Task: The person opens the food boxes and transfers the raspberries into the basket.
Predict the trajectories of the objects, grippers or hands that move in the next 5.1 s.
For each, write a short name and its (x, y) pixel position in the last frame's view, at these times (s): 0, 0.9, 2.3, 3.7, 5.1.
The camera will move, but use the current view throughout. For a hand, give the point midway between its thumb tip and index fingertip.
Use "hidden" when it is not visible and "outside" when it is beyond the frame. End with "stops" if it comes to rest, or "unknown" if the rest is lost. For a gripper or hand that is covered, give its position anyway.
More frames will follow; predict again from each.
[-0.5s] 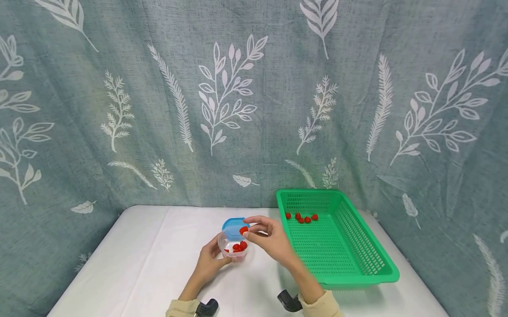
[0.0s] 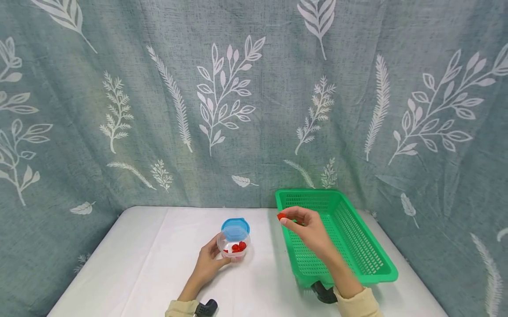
red raspberry: (281, 216) (306, 190) (292, 223) stops
right hand: (285, 216) (311, 190) (300, 213) (245, 229) (239, 244)

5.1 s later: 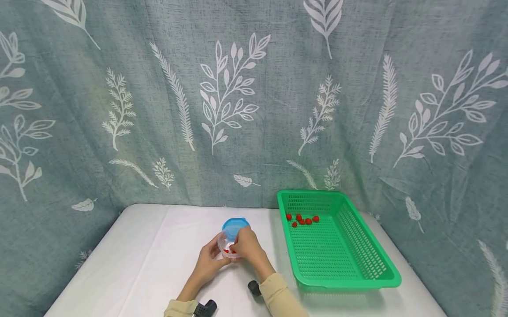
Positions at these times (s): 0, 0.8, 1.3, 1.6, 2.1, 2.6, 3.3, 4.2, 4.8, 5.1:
red raspberry: hidden (232, 244) (230, 237) (232, 233) (232, 225) (236, 225) (275, 203) (310, 195) (319, 215) (319, 217)
right hand: (240, 245) (239, 244) (237, 237) (240, 231) (238, 224) (243, 225) (279, 203) (313, 194) (323, 212) (323, 215)

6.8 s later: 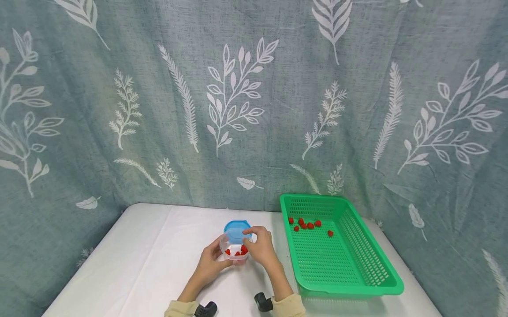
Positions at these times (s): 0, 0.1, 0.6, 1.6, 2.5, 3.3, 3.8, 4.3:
red raspberry: hidden hidden hidden (231, 250) (232, 246) (232, 237) (235, 228) (247, 225)
right hand: (250, 232) (246, 234) (236, 242) (239, 247) (239, 243) (238, 237) (241, 227) (253, 224)

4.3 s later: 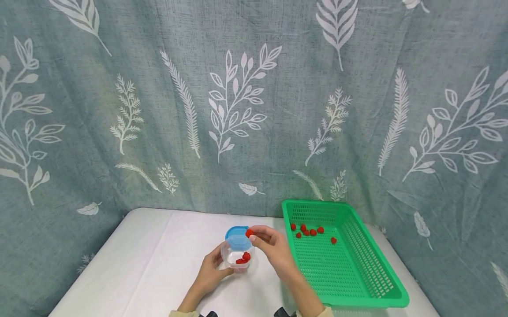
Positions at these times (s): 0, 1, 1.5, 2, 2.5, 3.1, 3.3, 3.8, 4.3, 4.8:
red raspberry: (249, 232) (312, 205) (314, 220) (315, 231) (312, 244) stops
right hand: (255, 231) (316, 205) (317, 219) (320, 229) (306, 209) (272, 221) (257, 236) (248, 241) (240, 245) (244, 255)

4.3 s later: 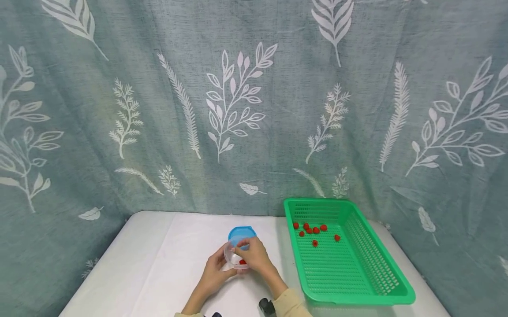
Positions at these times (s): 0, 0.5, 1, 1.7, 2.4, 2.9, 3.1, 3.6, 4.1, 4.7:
red raspberry: hidden hidden hidden (242, 260) (237, 253) (240, 243) (242, 240) (249, 236) (286, 225) (325, 203)
right hand: (242, 245) (246, 255) (246, 255) (249, 256) (244, 253) (246, 244) (248, 239) (254, 235) (289, 224) (329, 202)

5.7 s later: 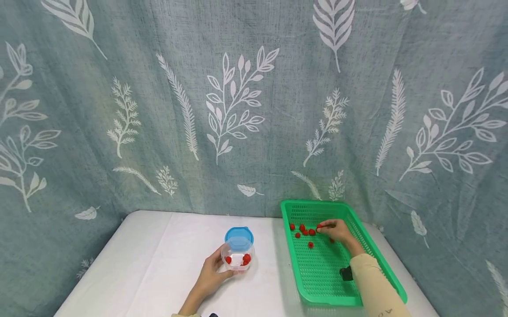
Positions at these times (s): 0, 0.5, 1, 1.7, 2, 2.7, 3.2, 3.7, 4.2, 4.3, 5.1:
red raspberry: (319, 226) (322, 238) stops
red raspberry: (228, 260) (228, 260) (228, 260) (228, 260) (228, 260) (231, 254) (230, 252) (230, 247) (235, 239) (235, 237) (257, 237)
right hand: (322, 225) (317, 217) (280, 212) (245, 249) (241, 247) (238, 253) (239, 251) (237, 246) (240, 239) (241, 237) (262, 235)

